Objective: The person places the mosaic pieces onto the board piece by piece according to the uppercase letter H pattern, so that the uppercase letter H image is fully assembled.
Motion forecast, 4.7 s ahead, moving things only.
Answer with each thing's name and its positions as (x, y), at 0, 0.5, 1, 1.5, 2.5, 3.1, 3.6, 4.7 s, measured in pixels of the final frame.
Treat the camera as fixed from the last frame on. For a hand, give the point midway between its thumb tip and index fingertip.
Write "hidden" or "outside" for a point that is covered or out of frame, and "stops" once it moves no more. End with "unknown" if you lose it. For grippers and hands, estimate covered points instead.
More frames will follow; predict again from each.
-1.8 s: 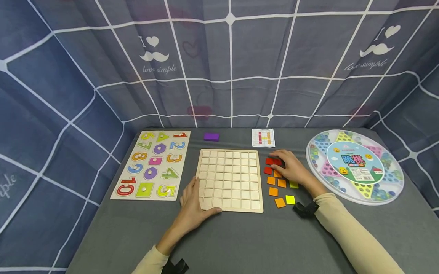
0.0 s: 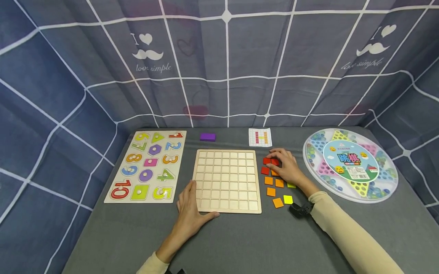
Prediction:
red square mosaic tile: (266, 161) (267, 161) (266, 161) (266, 161) (266, 157) (219, 158) (217, 160) (217, 161)
right hand: (266, 162) (266, 162) (266, 162) (267, 162) (264, 157) (218, 159) stops

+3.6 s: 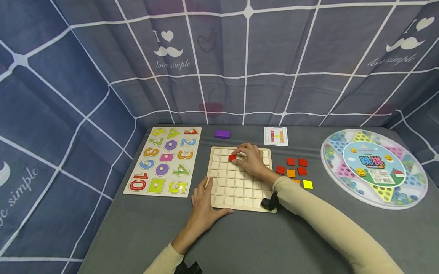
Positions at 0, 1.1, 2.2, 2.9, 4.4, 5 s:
right hand: (231, 159) (230, 159) (264, 163) (280, 170) stops

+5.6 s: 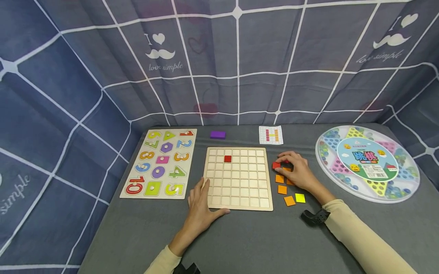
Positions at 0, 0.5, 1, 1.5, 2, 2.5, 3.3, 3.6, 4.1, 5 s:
red square mosaic tile: (276, 165) (261, 158) (232, 161) (227, 165) stops
right hand: (276, 166) (260, 161) (231, 164) (225, 166) (225, 168) (225, 168) (268, 155) (281, 157) (284, 160) (284, 160)

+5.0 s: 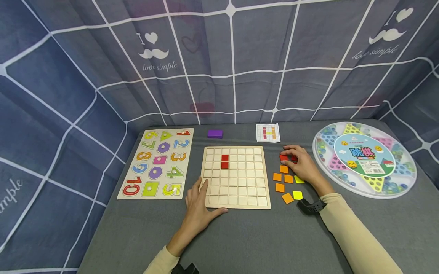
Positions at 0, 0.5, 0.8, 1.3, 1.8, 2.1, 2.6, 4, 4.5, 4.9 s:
red square mosaic tile: (283, 158) (284, 158) (284, 158) (283, 158) (258, 162) (230, 170) (225, 172) stops
right hand: (282, 158) (282, 158) (282, 158) (281, 159) (254, 164) (227, 172) (220, 175) (220, 175) (227, 168) (264, 164)

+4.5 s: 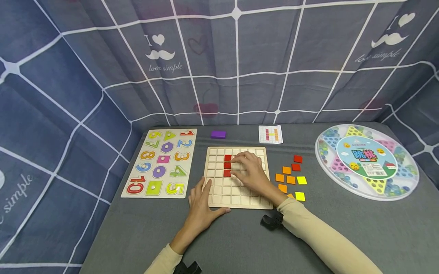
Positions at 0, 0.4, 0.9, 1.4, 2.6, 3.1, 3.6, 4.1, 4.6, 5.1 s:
red square mosaic tile: (296, 167) (296, 167) (296, 167) (295, 168) (294, 168) (294, 168) (290, 166) (261, 172) (228, 179) (227, 181)
right hand: (230, 168) (267, 165) (292, 167) (293, 169) (293, 169) (292, 169) (289, 168) (257, 175) (224, 182) (223, 183)

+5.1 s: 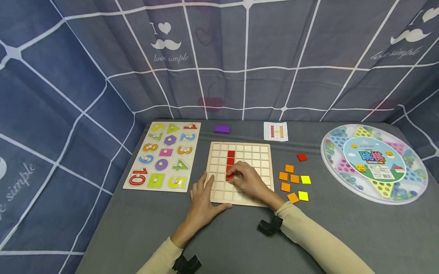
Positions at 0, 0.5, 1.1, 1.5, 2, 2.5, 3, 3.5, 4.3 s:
right hand: (226, 180) (225, 179) (226, 180) (226, 180) (238, 178) (278, 163) (296, 157) stops

